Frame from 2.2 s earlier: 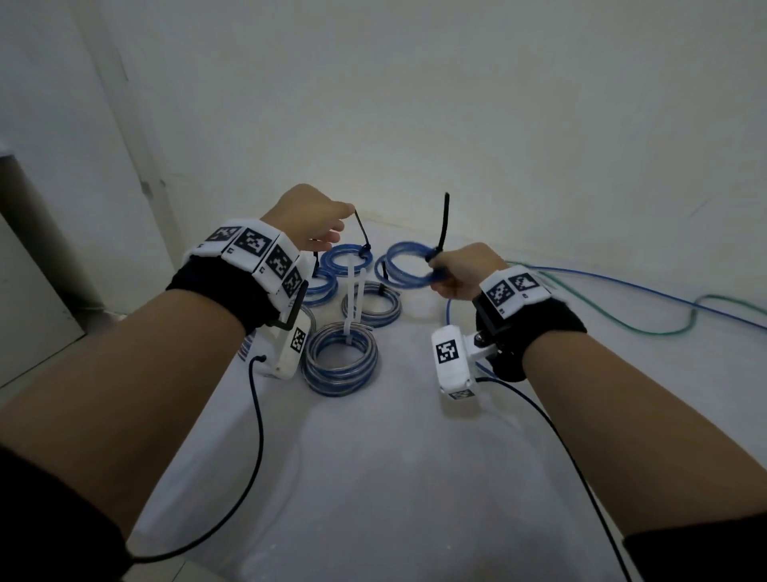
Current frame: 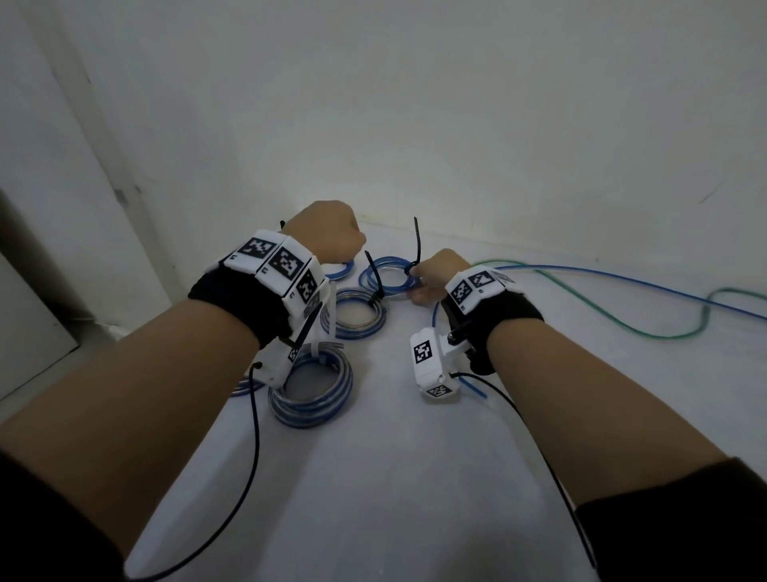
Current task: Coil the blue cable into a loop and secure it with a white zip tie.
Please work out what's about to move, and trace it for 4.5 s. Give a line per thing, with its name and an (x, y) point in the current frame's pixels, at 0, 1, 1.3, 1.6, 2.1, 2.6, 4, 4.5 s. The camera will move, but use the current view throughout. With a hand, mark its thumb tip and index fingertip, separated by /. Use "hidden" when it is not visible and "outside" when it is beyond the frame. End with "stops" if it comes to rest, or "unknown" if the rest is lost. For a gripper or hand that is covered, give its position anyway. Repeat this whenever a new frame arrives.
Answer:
blue cable: (611, 278) (705, 305) (615, 286) (732, 309) outside outside (724, 265) (734, 252)
left hand: (351, 240)/(349, 250) (489, 315)/(492, 309) (652, 267)/(643, 280) outside/(736, 189) outside outside (726, 240)/(715, 299) (752, 204)/outside
right hand: (407, 266)/(410, 272) (515, 317)/(523, 327) (689, 233)/(669, 242) (756, 314)/(752, 316) outside outside outside (752, 290)/(736, 289)

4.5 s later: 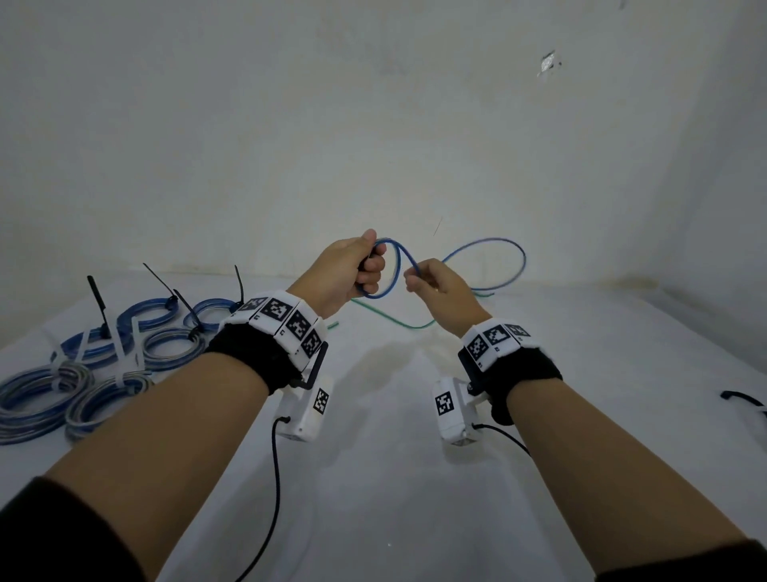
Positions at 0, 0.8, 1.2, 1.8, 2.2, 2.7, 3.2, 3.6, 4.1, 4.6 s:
blue cable: (407, 258) (411, 259) (400, 276) (388, 283) (404, 291) (420, 288) (406, 275) (398, 291) (395, 302) (386, 251)
left hand: (372, 228)/(383, 252) (373, 213)/(392, 215) (404, 232)/(411, 241) (374, 244)/(364, 240) (386, 277)/(372, 288) (401, 290)/(396, 306) (383, 263)/(392, 290) (375, 270)/(386, 292) (387, 261)/(389, 284) (359, 221)/(371, 231)
right hand: (411, 277)/(408, 279) (439, 279)/(437, 282) (411, 288)/(401, 284) (400, 314)/(410, 314) (431, 304)/(458, 304) (435, 306)/(441, 285) (442, 287)/(430, 288) (438, 274)/(441, 287) (420, 257)/(418, 268) (441, 292)/(438, 287)

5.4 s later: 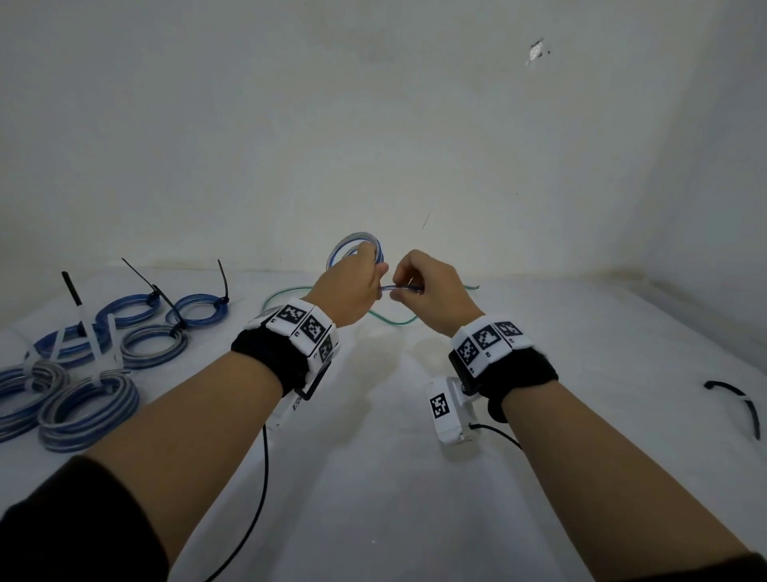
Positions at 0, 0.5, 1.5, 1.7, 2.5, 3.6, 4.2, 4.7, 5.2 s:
blue cable: (358, 250) (370, 298) (386, 242) (373, 238) (372, 249) (412, 293) (475, 294) (639, 324) (706, 336)
left hand: (379, 270)/(372, 275) (378, 268)/(388, 295) (362, 210)/(376, 222) (353, 206)/(364, 218) (354, 217)/(376, 228) (416, 242)/(419, 276) (476, 242)/(479, 277) (635, 279)/(651, 310) (695, 297)/(711, 317)
right hand: (395, 293)/(398, 280) (409, 278)/(401, 274) (417, 275)/(433, 272) (404, 280)/(404, 280) (390, 293)/(391, 299) (433, 251)/(426, 239) (500, 261)/(490, 261) (660, 302)/(661, 297) (745, 390)/(761, 404)

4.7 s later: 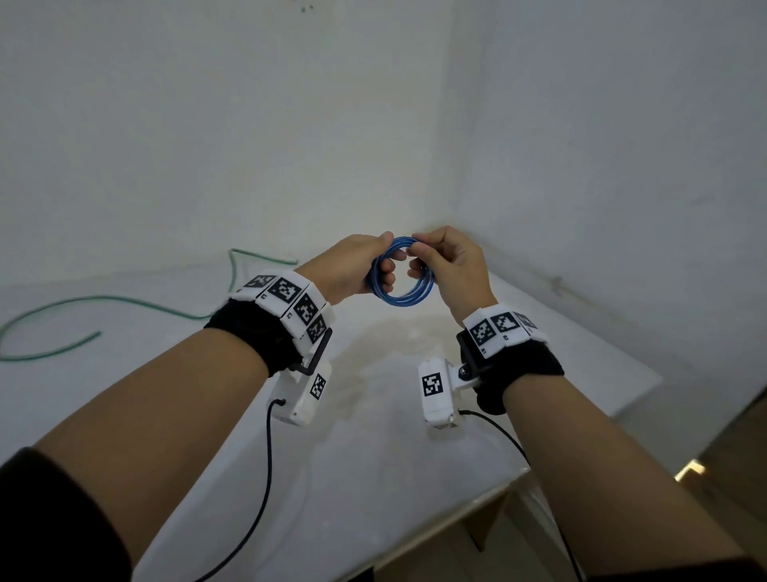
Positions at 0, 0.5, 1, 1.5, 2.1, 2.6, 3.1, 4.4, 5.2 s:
blue cable: (401, 272) (455, 272) (438, 268) (329, 259) (218, 310) (189, 300) (191, 283) (174, 279) (174, 285)
white zip tie: hidden hidden hidden (349, 249) (230, 270) (228, 234) (204, 235) (151, 258) (155, 261)
left hand: (389, 231)/(405, 257) (445, 240)/(453, 255) (426, 239)/(439, 252) (311, 232)/(327, 242) (219, 265)/(227, 285) (178, 257)/(187, 280) (172, 254)/(185, 268) (155, 234)/(166, 245) (159, 241)/(164, 255)
right hand: (416, 249)/(414, 245) (502, 309)/(512, 318) (487, 307)/(499, 313) (381, 241)/(375, 229) (253, 270)/(252, 266) (251, 255)/(246, 262) (225, 250)/(222, 264) (195, 244)/(198, 257) (192, 257)/(189, 271)

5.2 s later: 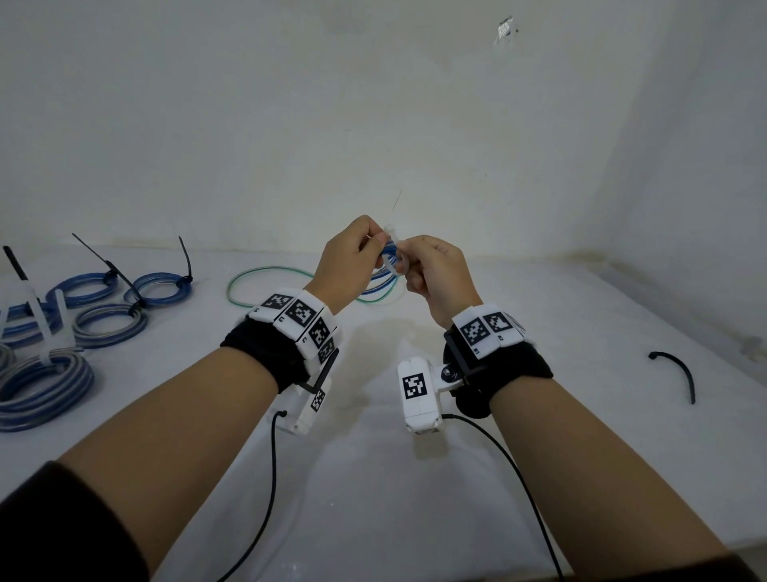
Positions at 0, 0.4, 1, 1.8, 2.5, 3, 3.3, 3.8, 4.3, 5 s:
blue cable: (381, 271) (387, 265) (388, 273) (386, 280) (374, 299) (372, 299) (371, 298) (367, 294) (370, 296) (346, 269)
white zip tie: (392, 250) (394, 241) (399, 244) (401, 255) (396, 259) (392, 260) (394, 254) (384, 254) (387, 257) (354, 231)
left hand: (379, 233)/(380, 245) (381, 237)/(383, 245) (388, 243)/(389, 252) (387, 246)/(388, 253) (379, 251)/(385, 261) (379, 253)/(388, 256) (378, 248)/(386, 257) (369, 243)/(379, 251) (372, 245)/(379, 255) (329, 219)/(339, 225)
right hand: (401, 250)/(404, 262) (408, 247)/(413, 258) (411, 237)/(413, 255) (403, 240)/(402, 241) (409, 236)/(408, 240) (405, 236)/(400, 241) (407, 235)/(400, 242) (387, 229)/(391, 246) (388, 235)/(388, 250) (381, 223)/(380, 239)

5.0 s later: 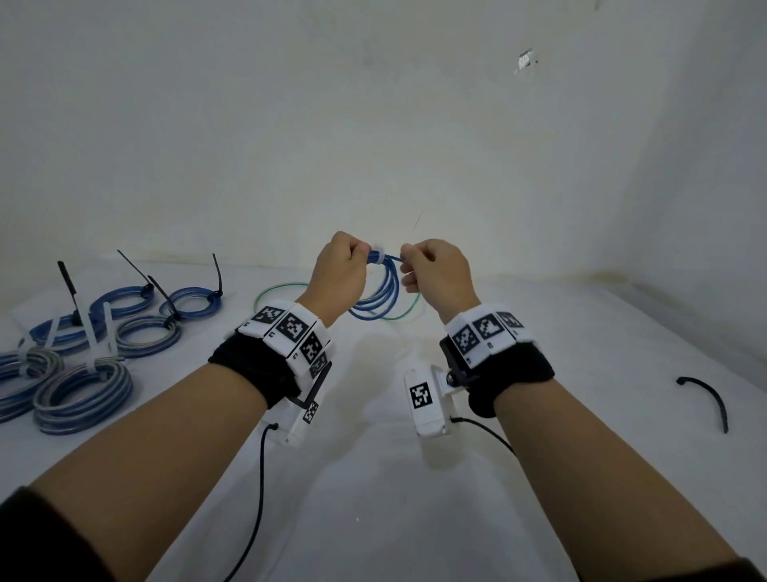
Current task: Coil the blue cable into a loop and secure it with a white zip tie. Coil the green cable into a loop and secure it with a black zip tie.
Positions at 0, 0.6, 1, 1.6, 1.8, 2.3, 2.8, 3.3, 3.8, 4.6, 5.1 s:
blue cable: (375, 288) (288, 293) (163, 329) (160, 360) (175, 346) stops
white zip tie: (379, 251) (332, 226) (246, 257) (217, 298) (209, 309) stops
green cable: (389, 317) (389, 317) (389, 317) (389, 317) (389, 317) (389, 317) (386, 267) (387, 247) (383, 239) (402, 213) (397, 198)
left hand: (358, 240)/(366, 245) (265, 259)/(273, 268) (163, 300)/(163, 313) (139, 291)/(136, 304) (164, 268)/(166, 280) (319, 266)/(317, 270) (381, 281)/(386, 283) (370, 256)/(381, 270) (357, 265)/(358, 286) (384, 245)/(393, 265) (369, 204)/(386, 211)
right hand: (407, 244)/(405, 259) (314, 259)/(312, 265) (212, 301)/(205, 299) (195, 341)/(198, 344) (199, 332)/(212, 331) (380, 320)/(383, 309) (401, 268)/(400, 273) (400, 261)/(391, 243) (400, 259)/(395, 231) (435, 213)/(418, 214) (424, 264)/(423, 255)

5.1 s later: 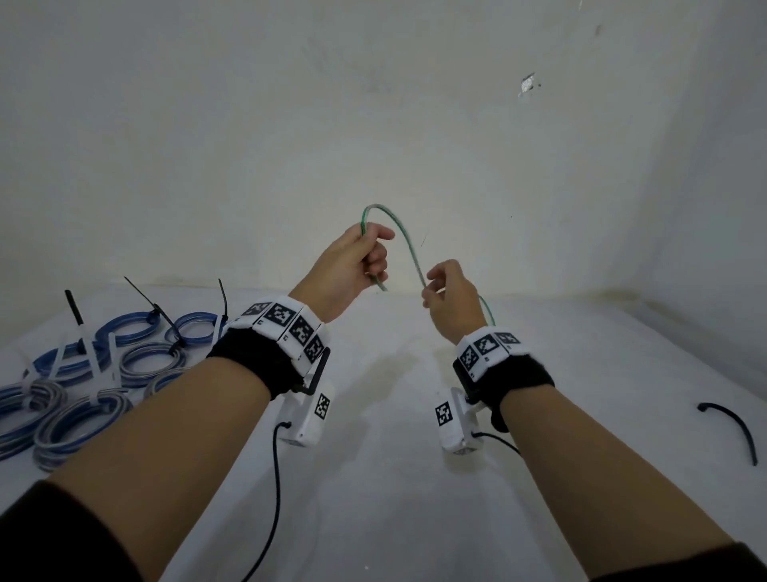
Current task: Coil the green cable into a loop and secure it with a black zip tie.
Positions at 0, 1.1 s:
green cable: (404, 230) (494, 295)
left hand: (375, 232)/(392, 240) (393, 274)/(399, 316)
right hand: (431, 288)/(431, 279) (401, 281)/(402, 287)

